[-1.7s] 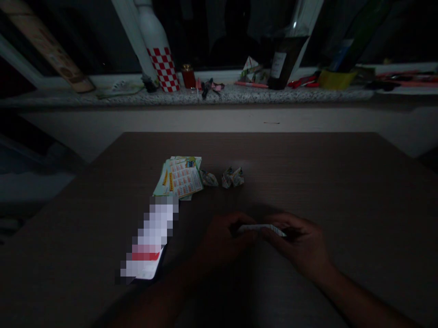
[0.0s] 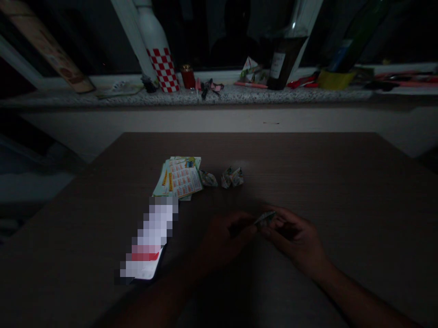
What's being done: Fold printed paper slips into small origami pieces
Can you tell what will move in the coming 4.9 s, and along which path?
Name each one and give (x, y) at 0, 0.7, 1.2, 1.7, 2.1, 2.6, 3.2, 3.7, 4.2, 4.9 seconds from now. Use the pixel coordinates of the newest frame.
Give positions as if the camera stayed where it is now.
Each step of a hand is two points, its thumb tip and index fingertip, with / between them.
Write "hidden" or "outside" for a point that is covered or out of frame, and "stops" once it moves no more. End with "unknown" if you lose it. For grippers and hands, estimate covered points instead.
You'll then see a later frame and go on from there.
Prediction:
small folded paper origami piece: (265, 220) (261, 226) (255, 225) (253, 220) (246, 218) (224, 193) (208, 170) (211, 179) hidden hidden
left hand: (257, 228)/(260, 223) (255, 237)/(257, 223) (252, 231)/(255, 231) (258, 230)/(249, 228) (253, 229)/(248, 229) (226, 203)/(228, 201) (231, 211)/(231, 214) (235, 216)/(235, 219) (252, 238)/(249, 241) (232, 223)/(229, 227)
right hand: (262, 229)/(261, 211) (262, 230)/(255, 210) (263, 230)/(258, 212) (261, 234)/(256, 229) (252, 233)/(241, 221) (228, 201)/(229, 210) (213, 179)/(211, 180) (213, 180)/(216, 181) (196, 196)/(195, 189) (198, 184)/(200, 183)

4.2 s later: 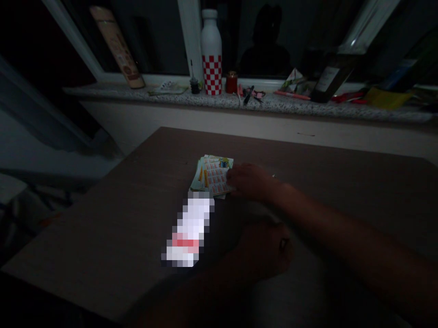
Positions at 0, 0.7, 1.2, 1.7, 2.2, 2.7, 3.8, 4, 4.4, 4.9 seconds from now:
green printed paper slip: (218, 177) (216, 178) (279, 211) (288, 224) (296, 219) (309, 233) (294, 238) stops
left hand: (292, 244)/(286, 247) (272, 225)/(266, 229) (281, 231)/(280, 226) (285, 250)/(286, 228) (285, 229)/(289, 216) (286, 242)/(293, 234) (278, 230)/(284, 222) stops
right hand: (232, 193)/(230, 187) (237, 183)/(238, 181) (298, 218)/(298, 218) (316, 223)/(303, 223) (323, 231)/(318, 228) (323, 219)/(318, 217) (300, 243)/(293, 234) (299, 244)/(290, 236) (297, 241)/(288, 235) (295, 240)/(288, 235)

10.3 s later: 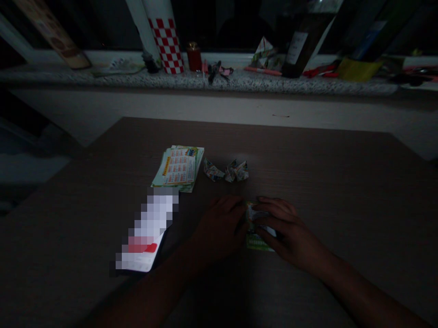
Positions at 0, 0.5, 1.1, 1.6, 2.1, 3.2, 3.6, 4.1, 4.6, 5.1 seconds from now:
green printed paper slip: (259, 227) (261, 227) (262, 226) (261, 226) (261, 226) (263, 226) (261, 226) (259, 225) (262, 216) (262, 218)
left hand: (247, 225)/(250, 211) (254, 232)/(258, 219) (252, 233)/(260, 222) (253, 232)/(263, 223) (253, 236)/(265, 228) (253, 240)/(272, 232) (250, 238)/(271, 231) (247, 222)/(250, 206) (256, 222)/(256, 213) (263, 224)/(261, 227)
right hand: (260, 230)/(254, 227) (261, 228)/(254, 225) (276, 224)/(272, 225) (280, 223)/(277, 226) (276, 220)/(277, 225) (277, 236)/(276, 215) (276, 252)/(271, 203) (273, 229)/(268, 205) (274, 226)/(271, 222) (274, 232)/(270, 230)

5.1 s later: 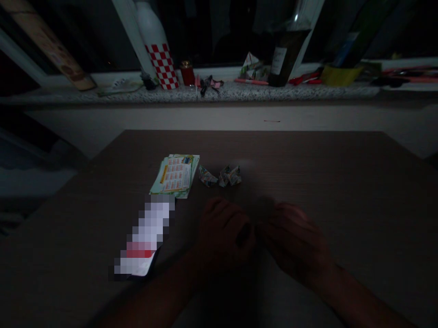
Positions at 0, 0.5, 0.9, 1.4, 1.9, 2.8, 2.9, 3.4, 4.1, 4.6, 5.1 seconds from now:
green printed paper slip: (250, 221) (251, 223) (251, 225) (254, 221) (260, 225) (257, 216) (252, 208) (254, 217) (258, 230) (254, 227) (263, 227)
left hand: (252, 226)/(250, 229) (252, 227)/(251, 230) (235, 219)/(236, 222) (242, 221)/(244, 220) (253, 233)/(256, 237) (249, 235)/(252, 235) (255, 242)/(260, 232) (250, 229)/(251, 222) (250, 225)/(249, 231) (229, 210)/(229, 209) (253, 237)/(255, 242)
right hand: (263, 234)/(258, 232) (263, 237)/(257, 237) (269, 236)/(266, 235) (273, 228)/(268, 227) (270, 229)/(268, 231) (265, 230)/(259, 223) (261, 233)/(254, 220) (268, 228)/(264, 225) (265, 239)/(261, 241) (274, 235)/(268, 232) (277, 224)/(277, 226)

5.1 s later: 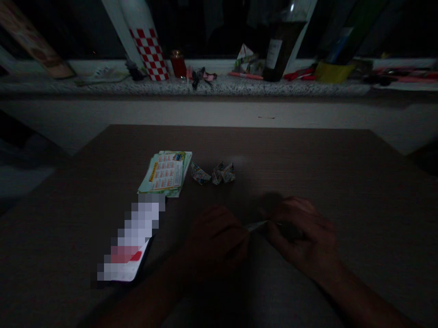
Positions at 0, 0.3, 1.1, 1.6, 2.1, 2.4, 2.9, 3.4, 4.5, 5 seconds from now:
green printed paper slip: (256, 226) (252, 219) (253, 222) (253, 229) (257, 235) (260, 238) (258, 238) (257, 236) (254, 236) (251, 235)
left hand: (246, 237)/(248, 242) (236, 230)/(238, 233) (232, 212)/(230, 213) (239, 220)/(237, 222) (246, 227)/(242, 230) (248, 229)/(247, 231) (249, 228)/(248, 232) (246, 229)/(248, 231) (248, 234)/(249, 233) (246, 235)/(249, 234)
right hand: (270, 222)/(270, 224) (283, 211)/(286, 214) (280, 217)/(269, 218) (273, 245)/(255, 210) (257, 239)/(254, 217) (259, 226)/(256, 220) (259, 230)/(258, 224) (260, 226)/(260, 226) (262, 229)/(261, 229) (262, 234)/(260, 234)

